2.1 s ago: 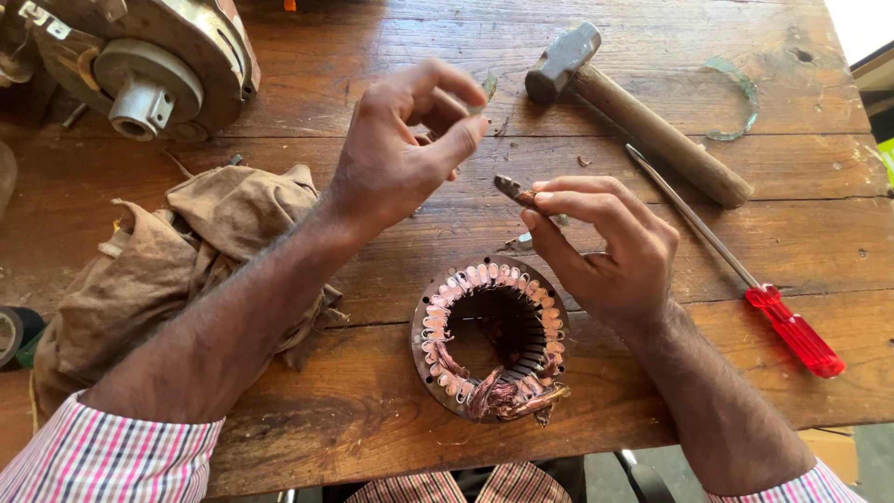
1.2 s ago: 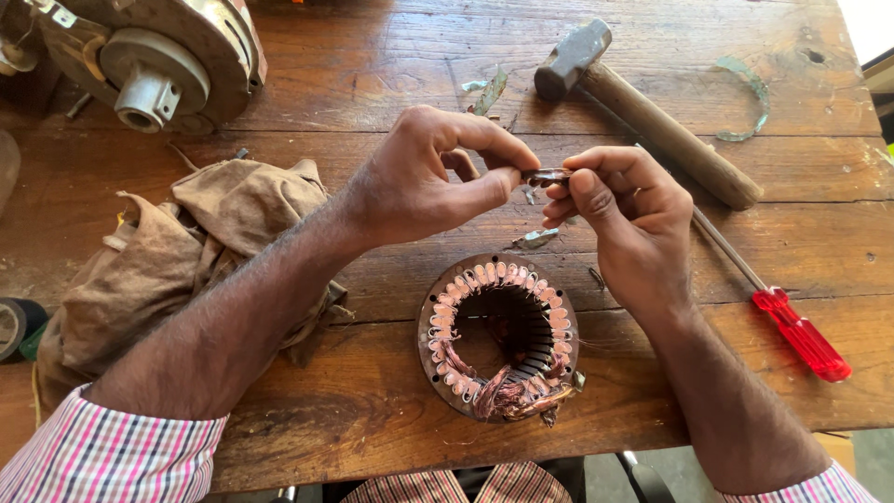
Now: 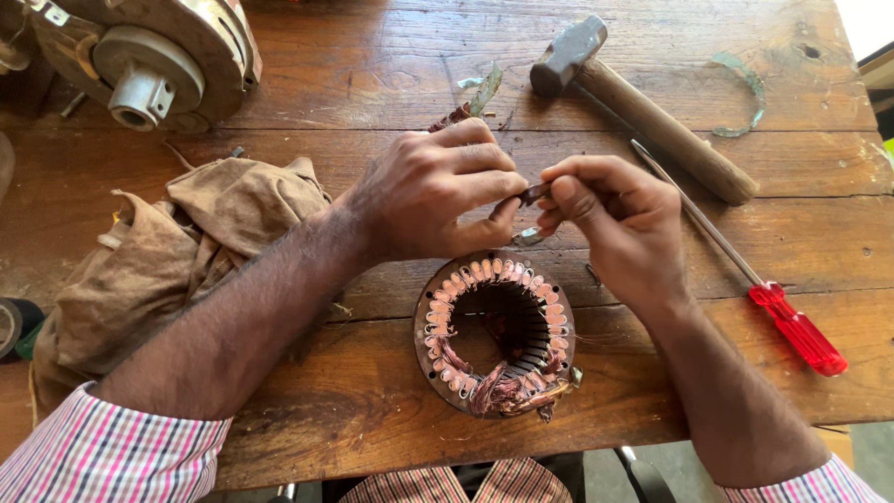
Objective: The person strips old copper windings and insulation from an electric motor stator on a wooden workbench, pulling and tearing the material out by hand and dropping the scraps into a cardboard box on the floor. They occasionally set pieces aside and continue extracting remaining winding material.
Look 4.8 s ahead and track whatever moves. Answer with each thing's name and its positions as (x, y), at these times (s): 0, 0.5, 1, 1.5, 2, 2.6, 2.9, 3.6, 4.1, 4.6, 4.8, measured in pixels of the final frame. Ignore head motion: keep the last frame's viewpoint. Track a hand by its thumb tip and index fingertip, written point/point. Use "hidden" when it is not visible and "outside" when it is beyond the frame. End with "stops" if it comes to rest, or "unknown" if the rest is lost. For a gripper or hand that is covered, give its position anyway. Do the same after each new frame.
short dark copper wire bundle: (535, 193) (526, 198) (522, 202) (527, 194) (519, 189) (521, 198) (516, 207) (510, 208) (511, 215) (509, 214) (503, 213)
left hand: (515, 202)/(515, 190) (511, 204)/(507, 194) (512, 202)/(508, 194) (510, 209)/(517, 197) (509, 204)/(507, 182) (511, 211)/(508, 197) (506, 218)/(504, 204) (502, 228)/(491, 215) (496, 221)/(498, 215) (493, 227)/(503, 220) (487, 226)/(499, 211)
right hand: (563, 187)/(549, 174) (548, 198)/(536, 182) (542, 203)/(534, 185) (546, 192)/(536, 179) (541, 196)/(529, 175) (539, 199)/(528, 213) (529, 208)/(519, 214) (526, 208)/(519, 211) stops

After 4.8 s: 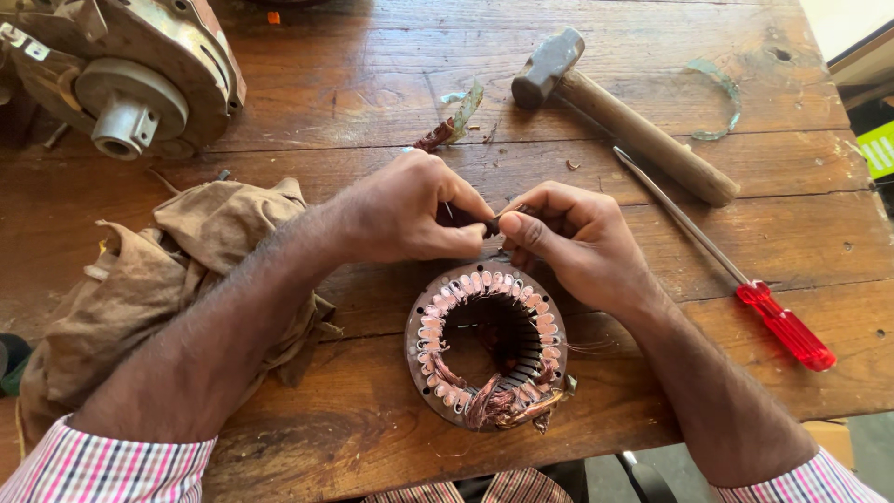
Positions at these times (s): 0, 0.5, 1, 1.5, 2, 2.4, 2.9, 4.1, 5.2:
short dark copper wire bundle: (493, 226) (496, 219) (496, 225) (496, 219) (498, 223) (496, 212) (501, 209) (818, 229) hidden
twisted reddish copper winding piece: (436, 136) (436, 136) (436, 136) (436, 136) (436, 136) (436, 136) (436, 136) (424, 148) (467, 134)
green insulation strip: (468, 108) (468, 108) (468, 108) (468, 108) (468, 108) (468, 108) (468, 108) (452, 120) (490, 156)
left hand: (478, 240)/(489, 224) (484, 227)/(496, 211) (484, 240)/(490, 225) (488, 239)/(477, 218) (480, 220)/(486, 217) (483, 210)/(485, 205) (486, 217)/(488, 208) (432, 173)/(426, 134) (482, 173)/(492, 157)
right hand: (512, 224)/(504, 222) (516, 216)/(510, 221) (516, 221)/(505, 224) (515, 219)/(508, 224) (518, 226)/(508, 212) (512, 225)/(513, 201) (513, 222)/(514, 196) (814, 274)/(842, 273) outside

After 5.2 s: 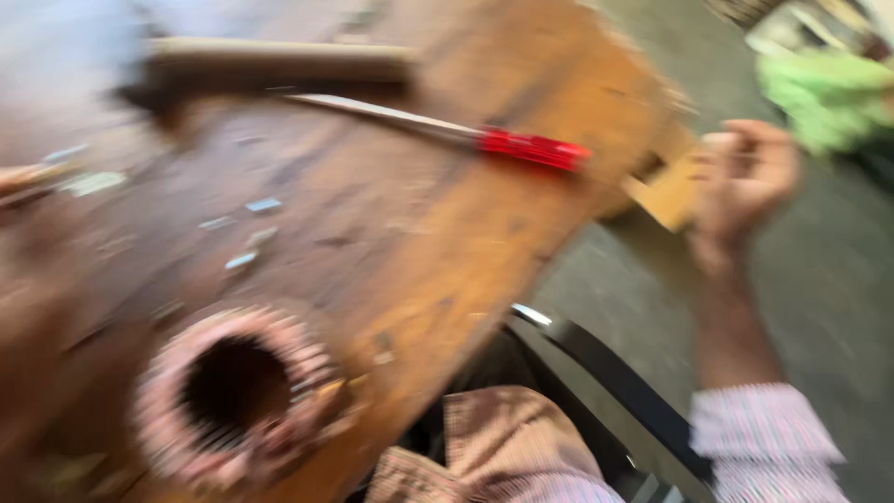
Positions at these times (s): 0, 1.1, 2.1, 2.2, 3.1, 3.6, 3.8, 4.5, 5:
twisted reddish copper winding piece: (28, 182) (165, 134) (148, 181) (144, 169) (135, 167) (134, 162) (139, 156) (122, 169) (112, 171)
green insulation strip: (89, 182) hidden hidden (167, 172) (161, 156) (173, 161) (180, 154) (185, 156) (194, 111)
left hand: (112, 201)/(102, 179) (172, 189)/(146, 134) (132, 213)/(146, 167) (142, 202)/(142, 156) (157, 198)/(142, 148) (164, 194)/(125, 143) (169, 190)/(132, 136) (164, 192)/(135, 142) (99, 180)/(94, 136)
right hand: (735, 128)/(734, 124) (193, 157)/(176, 136) (174, 168)/(102, 116) (177, 161)/(131, 125) (157, 151)/(161, 146) (144, 170)/(154, 162) (152, 164)/(164, 162) (156, 165)/(160, 160) (174, 119)/(187, 129)

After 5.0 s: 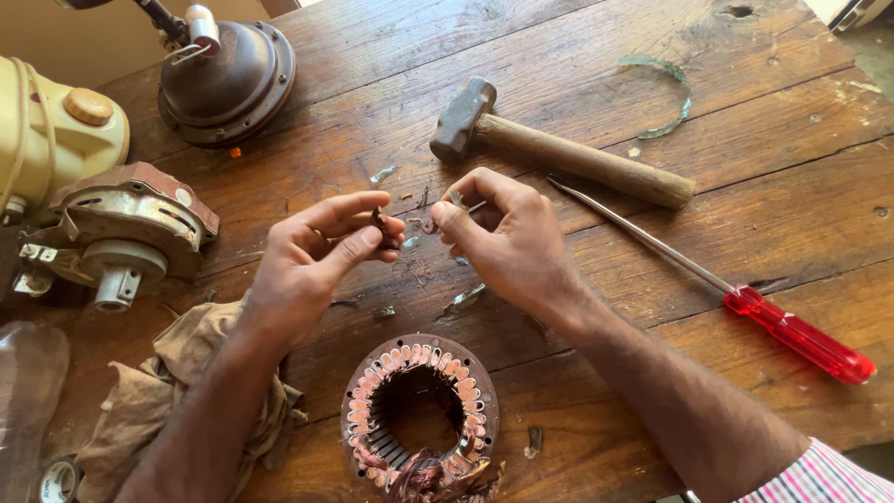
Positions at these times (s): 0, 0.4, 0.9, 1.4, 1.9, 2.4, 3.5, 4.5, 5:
twisted reddish copper winding piece: (383, 232) (364, 244) (386, 256) (384, 241) (378, 251) (399, 253) (403, 248) outside hidden
green insulation strip: (455, 204) (462, 190) (451, 221) (464, 202) (464, 208) (449, 228) (559, 80) stops
brown cloth rag: (175, 395) (175, 395) (175, 395) (175, 395) (175, 395) (175, 395) (175, 395) (262, 452) outside
left hand: (373, 234)/(385, 199) (354, 224)/(377, 197) (409, 265)/(411, 245) (383, 235)/(393, 240) (372, 247)/(380, 229) (402, 257)/(409, 255) (392, 260)/(399, 215) (297, 283)/(277, 249) unknown
right hand: (439, 209)/(443, 215) (440, 216)/(437, 222) (421, 235)/(417, 236) (432, 216)/(431, 216) (427, 226)/(429, 223) (413, 243)/(416, 240) (405, 273)/(397, 234) outside outside

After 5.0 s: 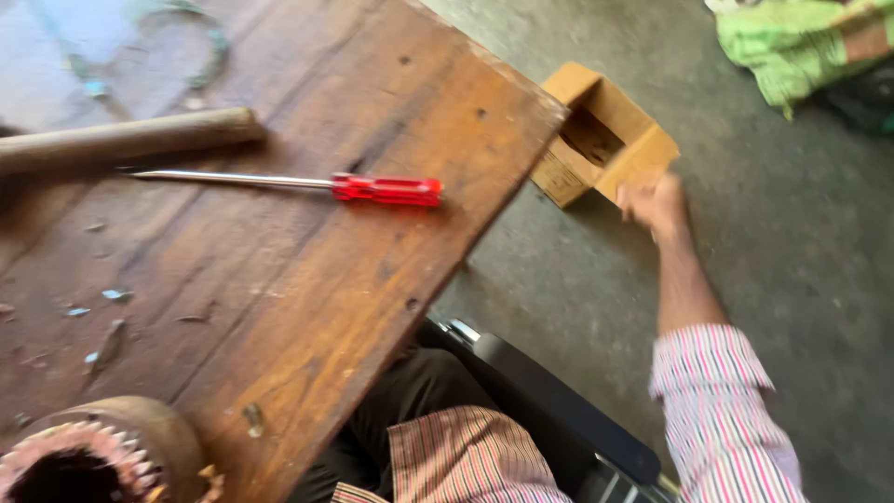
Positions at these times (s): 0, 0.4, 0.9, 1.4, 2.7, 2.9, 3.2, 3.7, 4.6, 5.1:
right hand: (616, 193)/(627, 186) (628, 127)/(629, 128) (179, 369)/(117, 306) outside outside (3, 261)/outside outside outside outside outside

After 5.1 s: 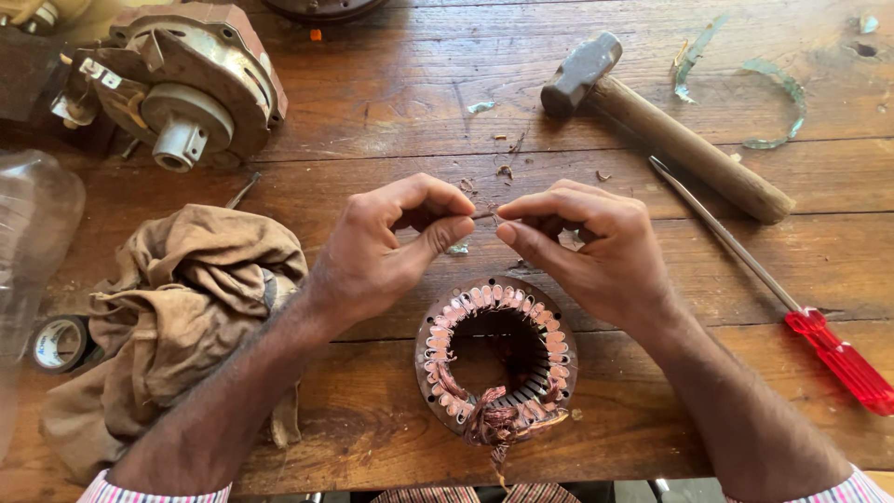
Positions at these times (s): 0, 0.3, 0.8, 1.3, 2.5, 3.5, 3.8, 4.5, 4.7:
thin copper wire strand: (483, 215) (488, 229) (490, 234) (492, 238) (485, 226) (486, 238) (489, 245) (484, 240) (466, 253)
left hand: (468, 233)/(468, 215) (483, 247)/(487, 208) (486, 253)/(498, 230) (487, 262)/(508, 231) (477, 244)/(479, 233) (482, 256)/(499, 231) (482, 264)/(496, 247) (486, 248)/(488, 243) (479, 241)/(480, 244)
right hand: (507, 234)/(504, 213) (502, 236)/(501, 222) (505, 246)/(502, 232) (505, 248)/(497, 238) (504, 244)/(496, 226) (498, 251)/(503, 234) (498, 262)/(502, 242) (499, 256)/(500, 239) (505, 250)/(512, 243)

